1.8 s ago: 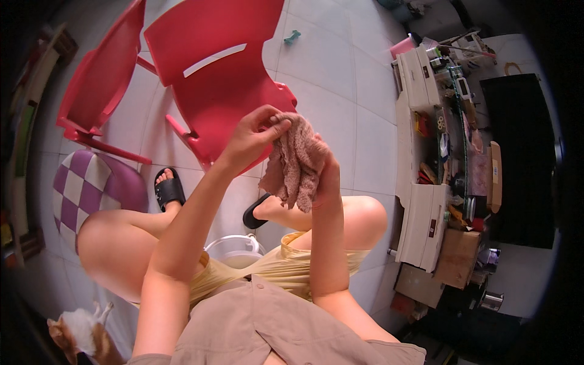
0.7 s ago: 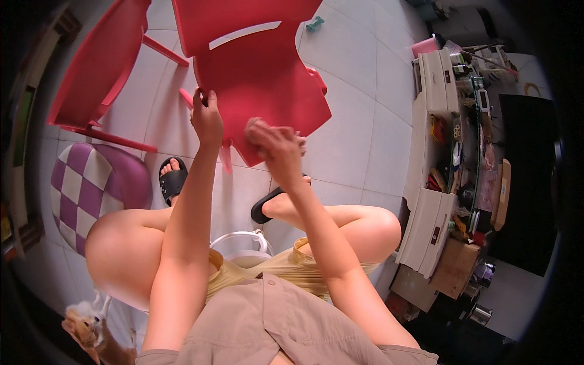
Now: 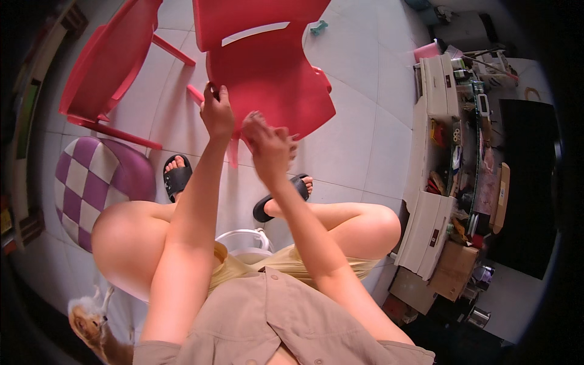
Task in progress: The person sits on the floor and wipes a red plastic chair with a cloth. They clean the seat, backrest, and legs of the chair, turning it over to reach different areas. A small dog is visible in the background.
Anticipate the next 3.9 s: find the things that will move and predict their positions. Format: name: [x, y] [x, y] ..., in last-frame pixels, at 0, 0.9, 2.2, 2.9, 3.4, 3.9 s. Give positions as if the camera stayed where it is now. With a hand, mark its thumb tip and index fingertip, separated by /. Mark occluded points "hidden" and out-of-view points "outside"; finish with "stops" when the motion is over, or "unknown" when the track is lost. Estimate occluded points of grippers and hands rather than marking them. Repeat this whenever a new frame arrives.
pinkish-brown cloth: [259, 130] [294, 115] [270, 128] [303, 115] [261, 149] [317, 127]
left hand: [221, 86]/[213, 83] [223, 87]/[212, 83] [224, 86]/[210, 82] [240, 104]/[223, 86] [236, 101]/[224, 86] [233, 105]/[220, 88]
right hand: [258, 138]/[249, 123] [293, 121]/[284, 104] [270, 140]/[260, 123] [297, 120]/[292, 103] [259, 163]/[252, 139] [323, 115]/[323, 104]

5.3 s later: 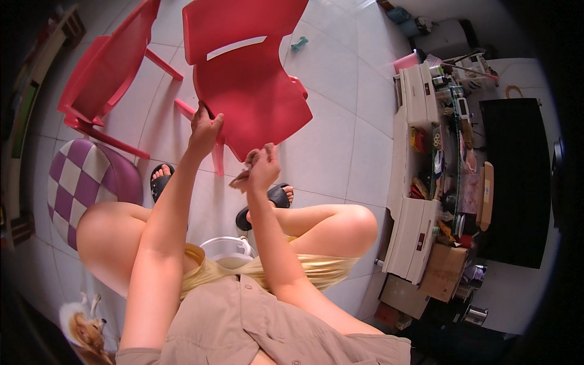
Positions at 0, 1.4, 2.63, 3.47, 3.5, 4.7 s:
pinkish-brown cloth: [248, 171] [271, 149] [265, 154] [290, 140] [290, 140] [255, 131]
right hand: [265, 147]/[259, 151] [289, 125]/[285, 126] [280, 125]/[280, 129] [300, 113]/[305, 114] [299, 114]/[304, 115] [248, 123]/[251, 121]

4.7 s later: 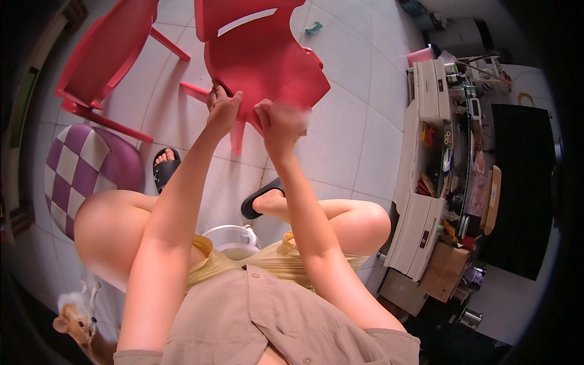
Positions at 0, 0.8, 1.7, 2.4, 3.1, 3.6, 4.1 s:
red plastic chair: [255, 55] [254, 55] [285, 71] [272, 92] [278, 94] [272, 90] [266, 92]
pinkish-brown cloth: [268, 117] [268, 140] [307, 150] [295, 153] [300, 132] [283, 136] [285, 120]
left hand: [240, 92]/[216, 82] [225, 118]/[216, 117] [282, 131]/[272, 115] [280, 131]/[272, 118] [264, 130]/[251, 120] [269, 140]/[257, 130] [272, 141]/[262, 125]
right hand: [262, 108]/[264, 106] [261, 133]/[271, 127] [318, 125]/[322, 120] [307, 127]/[308, 125] [314, 113]/[307, 108] [288, 107]/[287, 98] [282, 116]/[281, 106]

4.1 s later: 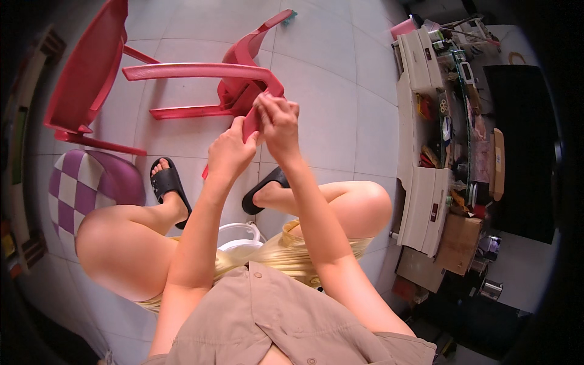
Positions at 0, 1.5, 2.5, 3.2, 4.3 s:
pinkish-brown cloth: [265, 111] [280, 111] [272, 120] [278, 114] [273, 118]
left hand: [256, 133]/[244, 120] [260, 138]/[246, 123] [260, 137]/[247, 125] [259, 131]/[254, 121] [226, 106]/[265, 122]
right hand: [261, 108]/[259, 98] [271, 72]/[271, 70] [267, 91]/[265, 88] [273, 79]/[272, 76] [266, 80]/[266, 76]

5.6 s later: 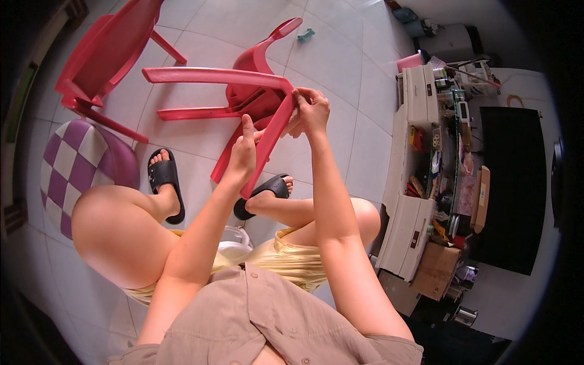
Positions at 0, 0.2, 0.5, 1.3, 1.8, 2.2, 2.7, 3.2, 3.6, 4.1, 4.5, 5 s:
red plastic chair: [255, 91] [255, 94] [256, 93] [253, 92] [259, 95] [260, 91] [263, 90] [265, 90] [270, 92] [272, 86] [270, 86] [268, 93]
pinkish-brown cloth: [294, 122] [286, 128] [262, 147] [288, 126] [268, 154] [256, 180] [284, 124] [280, 137] [244, 201] [286, 128] [292, 108] [288, 161]
left hand: [242, 117]/[270, 134] [242, 114]/[270, 133] [236, 114]/[266, 130] [247, 117]/[270, 134] [241, 118]/[264, 131] [236, 113]/[260, 128] [255, 130]/[251, 131] [233, 114]/[247, 125] [250, 107]/[258, 124] [255, 106]/[262, 122] [252, 104]/[263, 126] [237, 105]/[257, 123]
right hand: [296, 95]/[295, 90] [289, 105]/[287, 100] [261, 147]/[257, 139] [288, 94]/[287, 91] [269, 140]/[266, 133] [254, 152]/[251, 143] [281, 88]/[275, 89] [265, 119]/[264, 116] [244, 167]/[242, 160] [274, 99]/[269, 98] [279, 83]/[275, 80] [262, 154]/[257, 148]

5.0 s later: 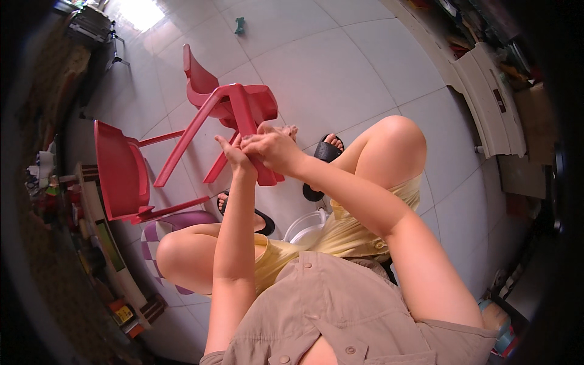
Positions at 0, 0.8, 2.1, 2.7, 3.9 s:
pinkish-brown cloth: [283, 137] [261, 91] [269, 139] [278, 175] [273, 159]
left hand: [214, 136]/[248, 128] [218, 139]/[256, 129] [239, 132]/[255, 123] stops
right hand: [255, 152]/[246, 152] [235, 93]/[230, 95] [250, 130]/[243, 128] [271, 184]/[261, 183] [265, 168]/[255, 166]

